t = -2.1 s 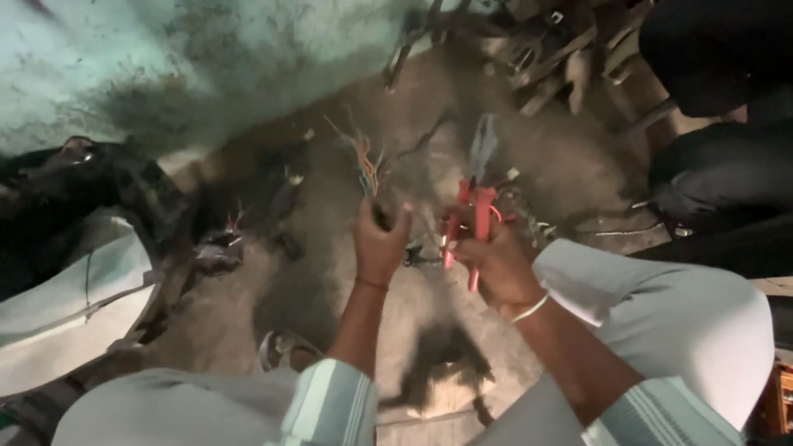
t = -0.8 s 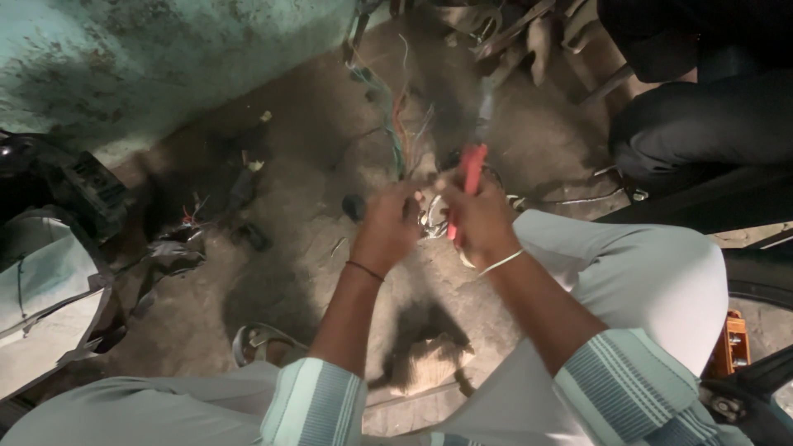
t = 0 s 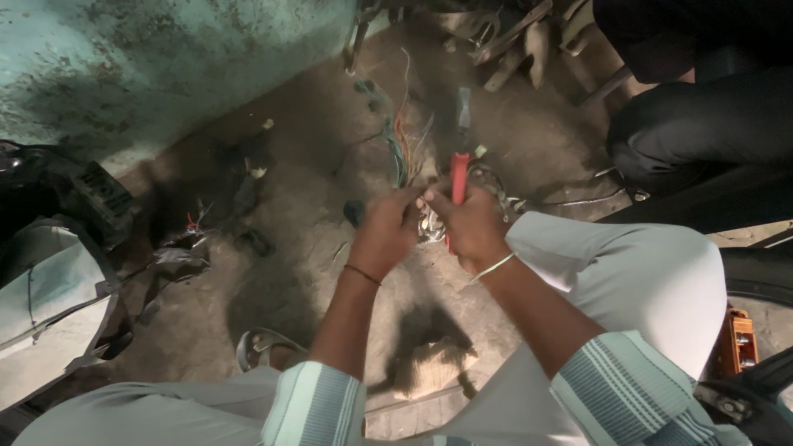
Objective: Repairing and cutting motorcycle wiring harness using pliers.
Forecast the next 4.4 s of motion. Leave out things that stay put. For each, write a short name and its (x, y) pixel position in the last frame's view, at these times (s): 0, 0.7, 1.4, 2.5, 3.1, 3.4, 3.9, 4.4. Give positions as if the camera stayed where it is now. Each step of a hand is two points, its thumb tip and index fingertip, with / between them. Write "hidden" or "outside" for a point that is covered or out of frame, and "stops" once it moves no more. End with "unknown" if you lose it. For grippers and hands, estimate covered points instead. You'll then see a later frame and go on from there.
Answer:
red-handled pliers: (460, 167) (429, 175) (464, 169) (467, 147) (443, 154) (439, 151) (445, 183) (409, 184)
multicoloured wiring harness: (408, 183) (373, 186) (398, 193) (371, 185) (403, 172) (377, 188) (339, 190) (335, 190)
left hand: (416, 205)/(424, 187) (385, 190)/(343, 151) (410, 203)/(387, 158) (392, 197)/(368, 164) (405, 171)/(397, 146) (415, 190)/(421, 170) (362, 190)/(372, 171) (371, 185)/(380, 176)
right hand: (427, 195)/(426, 194) (411, 211)/(416, 216) (431, 185)/(436, 185) (433, 173)/(440, 154) (415, 189)/(427, 178) (414, 189)/(428, 175) (436, 219)/(428, 179) (426, 230)/(410, 178)

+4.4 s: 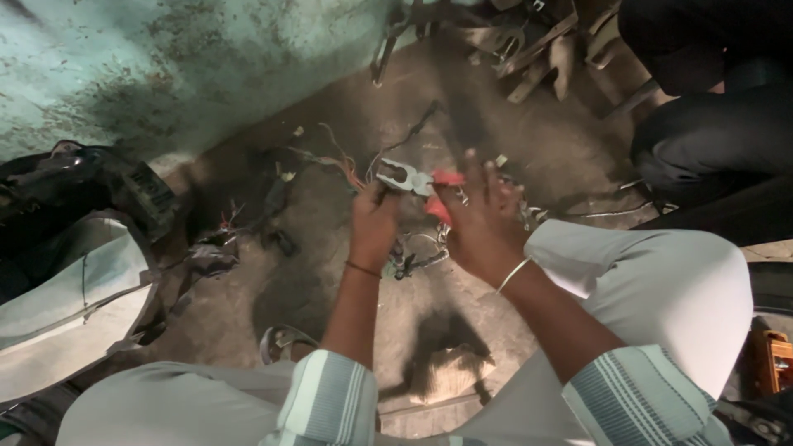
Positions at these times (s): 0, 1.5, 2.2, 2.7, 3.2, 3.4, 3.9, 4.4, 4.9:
red-handled pliers: (434, 188) (433, 220) (445, 198) (427, 207) (432, 204) (452, 196) (466, 192) (472, 182) (466, 186)
multicoloured wiring harness: (364, 192) (354, 203) (373, 202) (355, 201) (361, 203) (361, 206) (366, 202) (376, 202) (394, 219)
left hand: (398, 188)/(407, 180) (410, 207)/(393, 211) (409, 188)/(415, 190) (396, 192)/(395, 189) (421, 206)/(401, 194) (419, 207)/(399, 210) (407, 190)/(408, 187) (430, 205)/(430, 201) (385, 217)/(377, 209)
right hand: (449, 233)/(435, 183) (438, 254)/(422, 238) (438, 235)/(431, 207) (443, 242)/(428, 198) (441, 242)/(437, 232) (437, 238)/(433, 227) (446, 218)/(440, 192) (441, 197)/(442, 191) (443, 200)/(444, 201)

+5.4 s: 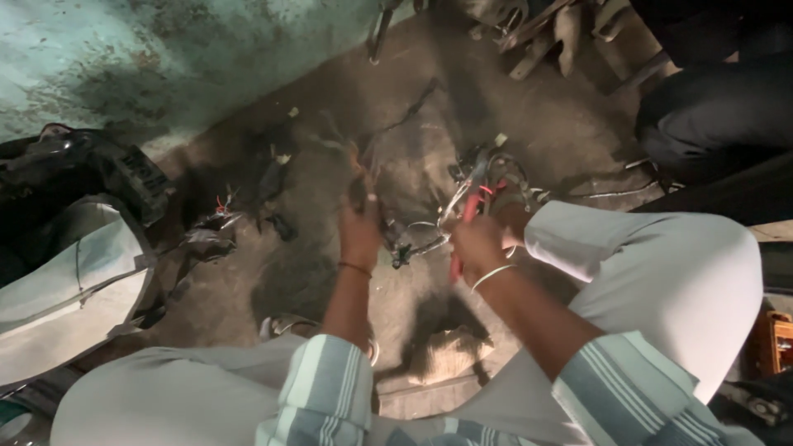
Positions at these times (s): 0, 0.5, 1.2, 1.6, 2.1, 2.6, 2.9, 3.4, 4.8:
red-handled pliers: (472, 203) (453, 198) (447, 155) (379, 155) (315, 149) (359, 129) (368, 140) (365, 157) (411, 137)
multicoloured wiring harness: (368, 192) (396, 192) (341, 210) (371, 255) (358, 244) (333, 226) (337, 227) (344, 232) (348, 234)
left hand: (375, 197)/(367, 187) (411, 212)/(413, 200) (370, 216)/(363, 203) (376, 199)/(354, 174) (344, 166)/(339, 154) (301, 157)/(318, 144) (300, 164)/(315, 161) (314, 179)/(326, 167) (318, 177)/(324, 169)
right hand: (449, 226)/(452, 229) (438, 202)/(435, 202) (431, 176)/(427, 174) (383, 194)/(390, 177) (361, 182)/(352, 176) (397, 172)/(356, 126) (406, 177)/(364, 144) (404, 191)/(351, 150) (409, 184)/(388, 129)

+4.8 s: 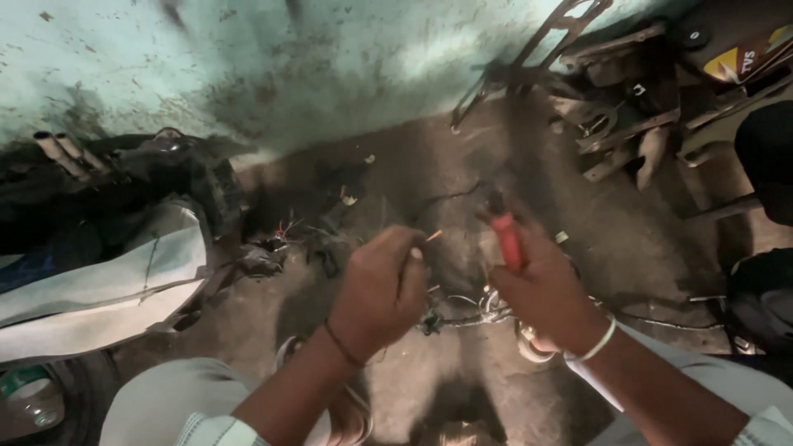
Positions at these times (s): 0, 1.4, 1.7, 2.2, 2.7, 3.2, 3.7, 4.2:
red-handled pliers: (504, 229) (460, 249) (455, 242) (472, 300) (470, 264) (462, 270) (455, 263) (789, 162)
multicoloured wiring harness: (429, 317) (422, 316) (423, 315) (434, 321) (432, 322) (432, 321) (425, 324) (449, 322)
left hand: (415, 254)/(421, 247) (414, 251)/(422, 250) (413, 253)/(422, 254) (421, 304)/(429, 298) (413, 271)/(433, 254) (406, 256)/(415, 263) (402, 256)/(405, 265) (392, 258)/(400, 266)
right hand: (491, 275)/(482, 215) (474, 280)/(459, 253) (478, 272)/(458, 240) (504, 351)/(499, 359) (466, 322)/(444, 301) (464, 325)/(436, 284) (462, 309)/(440, 285) (724, 164)/(711, 145)

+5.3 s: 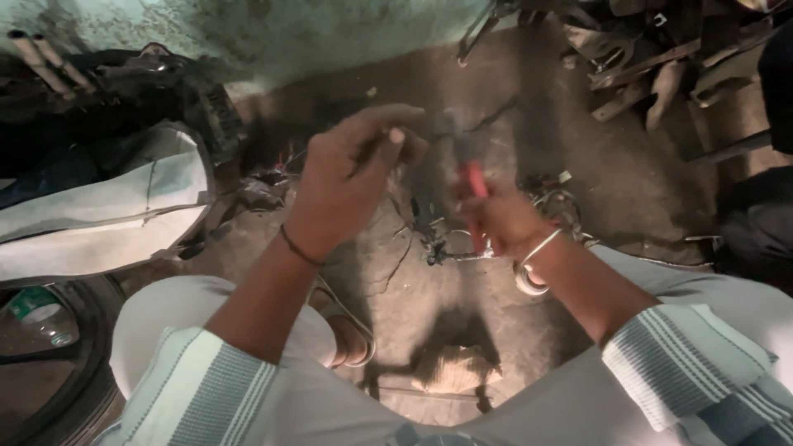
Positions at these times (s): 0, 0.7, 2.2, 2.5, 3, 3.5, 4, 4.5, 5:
red-handled pliers: (472, 180) (428, 213) (479, 254) (474, 287) (482, 268) (479, 165) (478, 178) (477, 175) (484, 172)
multicoloured wiring harness: (428, 243) (487, 243) (387, 189) (384, 178) (387, 177) (401, 170) stops
left hand: (398, 137)/(416, 113) (438, 168)/(464, 143) (399, 191)/(402, 190) (399, 179)/(357, 155) (409, 183)/(386, 164) (411, 175)/(407, 167) (419, 176)/(418, 172) stops
right hand: (458, 211)/(448, 195) (403, 230)/(405, 212) (486, 287)/(475, 273) (513, 294)/(477, 288) (517, 291)/(480, 274) (472, 207)/(467, 189) (480, 222)/(477, 175) (489, 223)/(479, 169) (492, 212)/(482, 174)

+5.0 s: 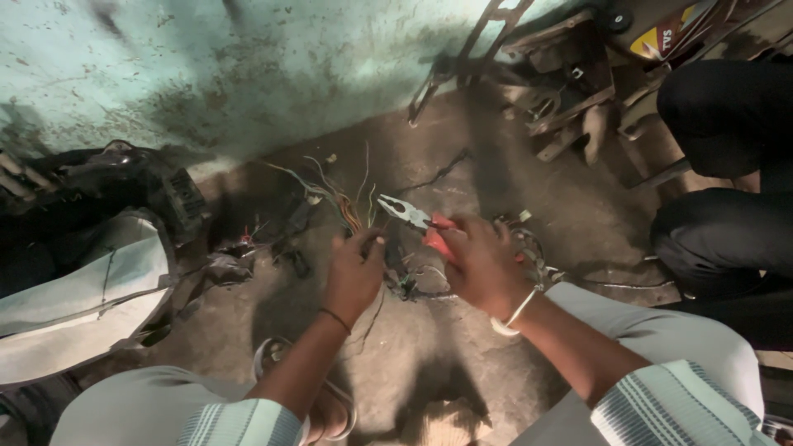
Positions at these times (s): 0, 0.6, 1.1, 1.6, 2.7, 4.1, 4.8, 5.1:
red-handled pliers: (435, 229) (433, 236) (438, 236) (461, 226) (423, 239) (431, 249) (436, 257) (440, 257)
multicoloured wiring harness: (361, 234) (362, 236) (364, 232) (353, 234) (366, 232) (387, 245) (379, 232) (375, 232)
left hand: (380, 242)/(377, 233) (379, 243)/(378, 235) (379, 245)/(380, 237) (370, 238)/(372, 242) (381, 259)/(386, 249) (412, 256)/(413, 252) (423, 260)/(398, 258) (423, 258)/(399, 259)
right hand: (448, 265)/(433, 232) (433, 267)/(432, 235) (436, 265)/(444, 246) (450, 227)/(446, 240) (447, 279)/(425, 237) (458, 272)/(440, 252) (455, 300)/(434, 278) (451, 302)/(431, 274)

